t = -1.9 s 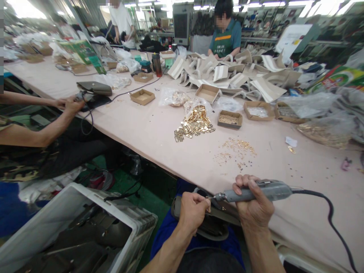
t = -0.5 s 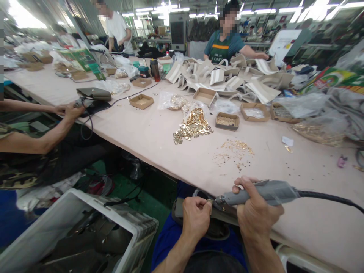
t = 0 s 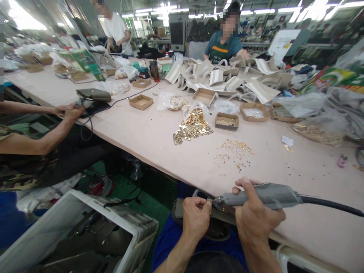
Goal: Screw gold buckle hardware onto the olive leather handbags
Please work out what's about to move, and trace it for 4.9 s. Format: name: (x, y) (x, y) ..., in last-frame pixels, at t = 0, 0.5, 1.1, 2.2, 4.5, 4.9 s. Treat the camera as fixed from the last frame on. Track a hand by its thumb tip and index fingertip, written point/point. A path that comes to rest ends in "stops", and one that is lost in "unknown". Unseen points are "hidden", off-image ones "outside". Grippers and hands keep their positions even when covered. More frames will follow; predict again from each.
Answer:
gray corded electric screwdriver: (262, 197) (263, 199) (250, 199) (240, 191) (263, 157) (257, 156)
right hand: (245, 178)/(251, 185) (243, 179)/(249, 185) (220, 186)/(226, 186) (212, 187)/(220, 188) (260, 147)/(259, 150) (256, 147)/(255, 149)

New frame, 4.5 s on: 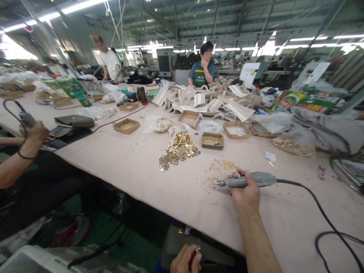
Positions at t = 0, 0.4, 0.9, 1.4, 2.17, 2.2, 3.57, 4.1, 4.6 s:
gray corded electric screwdriver: (249, 180) (244, 180) (241, 179) (239, 179) (239, 179) (239, 179) (250, 256) (243, 258) (224, 259)
olive leather handbag with gold buckle: hidden hidden hidden (188, 248) (188, 249) (188, 249) outside outside outside
right hand: (245, 171)/(245, 172) (241, 171)/(241, 172) (236, 170)/(238, 172) (235, 170)/(237, 171) (234, 170)/(236, 172) (234, 170)/(236, 172) (228, 240)/(231, 239) (220, 243)/(225, 240) (191, 264)/(199, 261)

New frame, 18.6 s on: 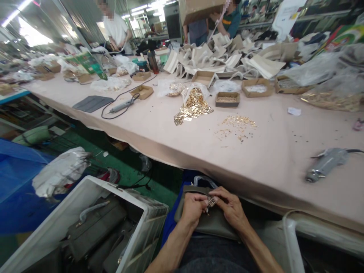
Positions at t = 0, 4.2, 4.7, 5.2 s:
olive leather handbag with gold buckle: (208, 215) hidden hidden (202, 198)

